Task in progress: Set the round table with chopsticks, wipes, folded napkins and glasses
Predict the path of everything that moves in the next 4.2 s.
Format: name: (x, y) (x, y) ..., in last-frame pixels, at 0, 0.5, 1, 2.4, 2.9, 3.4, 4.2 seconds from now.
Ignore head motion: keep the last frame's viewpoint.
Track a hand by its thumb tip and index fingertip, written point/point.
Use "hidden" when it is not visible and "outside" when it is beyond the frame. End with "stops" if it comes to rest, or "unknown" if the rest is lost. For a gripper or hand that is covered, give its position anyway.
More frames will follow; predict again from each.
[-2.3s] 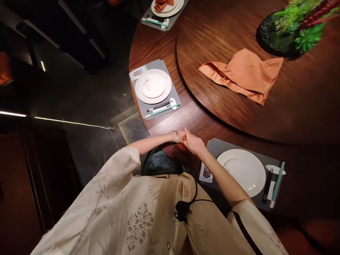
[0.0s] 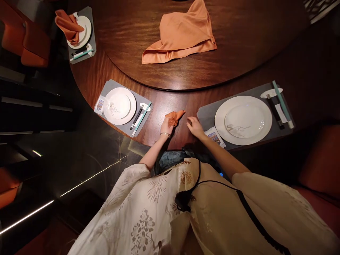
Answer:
orange cloth napkin: (168, 120) (167, 118) (142, 122) (112, 105) stops
right hand: (187, 122)/(186, 116) (162, 134)/(160, 125) (130, 141)/(129, 130) (110, 110)/(113, 109) (112, 111)/(114, 111) (116, 113)/(117, 112) (152, 108)/(152, 107)

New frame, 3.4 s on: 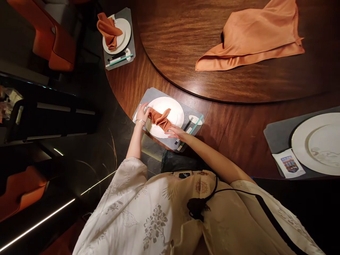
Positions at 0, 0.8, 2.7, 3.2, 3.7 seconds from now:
orange cloth napkin: (160, 119) (163, 119) (169, 128) stops
orange cloth napkin: (258, 37) (258, 37) outside outside (309, 205)
left hand: (150, 110)/(150, 106) (151, 123)/(158, 118) outside unknown
right hand: (165, 127)/(164, 125) (207, 123)/(205, 120) unknown

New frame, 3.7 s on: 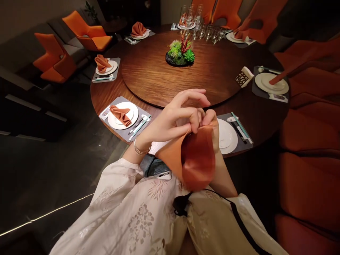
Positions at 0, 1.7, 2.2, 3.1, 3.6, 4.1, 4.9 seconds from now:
orange cloth napkin: (191, 157) (181, 102) (198, 72) (170, 121) (170, 123) (170, 123) (168, 129)
left hand: (199, 123)/(194, 133) (150, 73)/(142, 64) (162, 100)/(156, 98) (156, 143)/(155, 147) (156, 146)/(155, 148) (156, 148)/(155, 147) (154, 150)/(151, 152)
right hand: (201, 125)/(193, 127) (226, 68)/(231, 63) (234, 86)/(240, 83) (183, 147)/(185, 152) (182, 148)/(185, 152) (184, 150)/(185, 149) (178, 155)/(183, 156)

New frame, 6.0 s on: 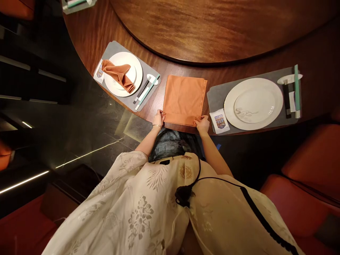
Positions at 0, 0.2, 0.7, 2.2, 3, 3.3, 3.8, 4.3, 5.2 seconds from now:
orange cloth napkin: (184, 101) (184, 101) (186, 103) (188, 110) (188, 109) (194, 118) (183, 120) (183, 115) (181, 107)
left hand: (164, 116)/(163, 113) (165, 117)/(164, 116) (166, 113)/(163, 114) (173, 116)/(175, 117) (174, 115)/(177, 113) (178, 124)/(180, 120) (180, 132)/(179, 136) (181, 131)/(180, 135) (175, 129)/(178, 121)
right hand: (195, 121)/(200, 118) (195, 121)/(198, 121) (201, 119)/(206, 121) (199, 121)/(197, 120) (200, 121)/(198, 121) (204, 106)/(199, 102) (164, 103)/(166, 101) (180, 137)/(177, 131) (167, 110)/(167, 111)

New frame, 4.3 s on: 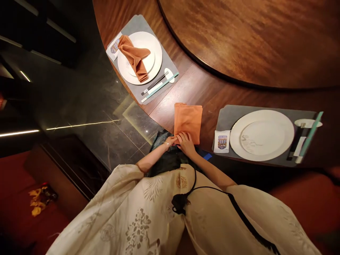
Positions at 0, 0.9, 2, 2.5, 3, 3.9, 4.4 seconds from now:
orange cloth napkin: (188, 123) (189, 113) (191, 131) (194, 116) (192, 117) (188, 115) (185, 113)
left hand: (181, 137)/(178, 141) (175, 134)/(180, 125) (190, 126)/(194, 114) (183, 119)/(188, 117) (185, 126)/(187, 116) (184, 116)/(185, 114) (183, 119)/(185, 114)
right hand: (178, 143)/(177, 136) (175, 113)/(174, 113) (186, 122)/(186, 107) (200, 124)/(197, 123) (192, 126)/(187, 122) (189, 116)/(191, 117) (190, 114)/(189, 112)

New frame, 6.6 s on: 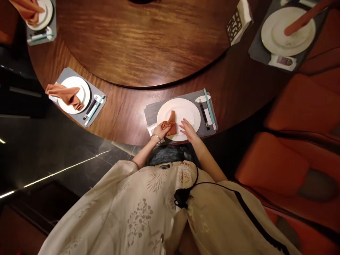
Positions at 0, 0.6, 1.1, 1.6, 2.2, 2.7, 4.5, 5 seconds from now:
orange cloth napkin: (171, 125) (184, 122) (181, 123) (181, 124) (183, 123) (187, 123) (188, 117) (188, 117)
lattice tissue holder with white tissues: (238, 23) (238, 23) (238, 23) (238, 23) (238, 23) (238, 23) (226, 19) (220, 9)
left hand: (171, 127)/(169, 125) (184, 122)/(181, 119) (168, 124)/(168, 123) (161, 127)/(161, 125) (184, 123)/(184, 123) (180, 122)/(180, 120) (223, 30)/(210, 30) (247, 37)/(232, 35)
right hand: (182, 120)/(182, 117) (188, 117)/(184, 118) (187, 115)/(184, 118) (191, 116)/(186, 117) (200, 117)/(194, 118) (212, 121)/(207, 122) unknown

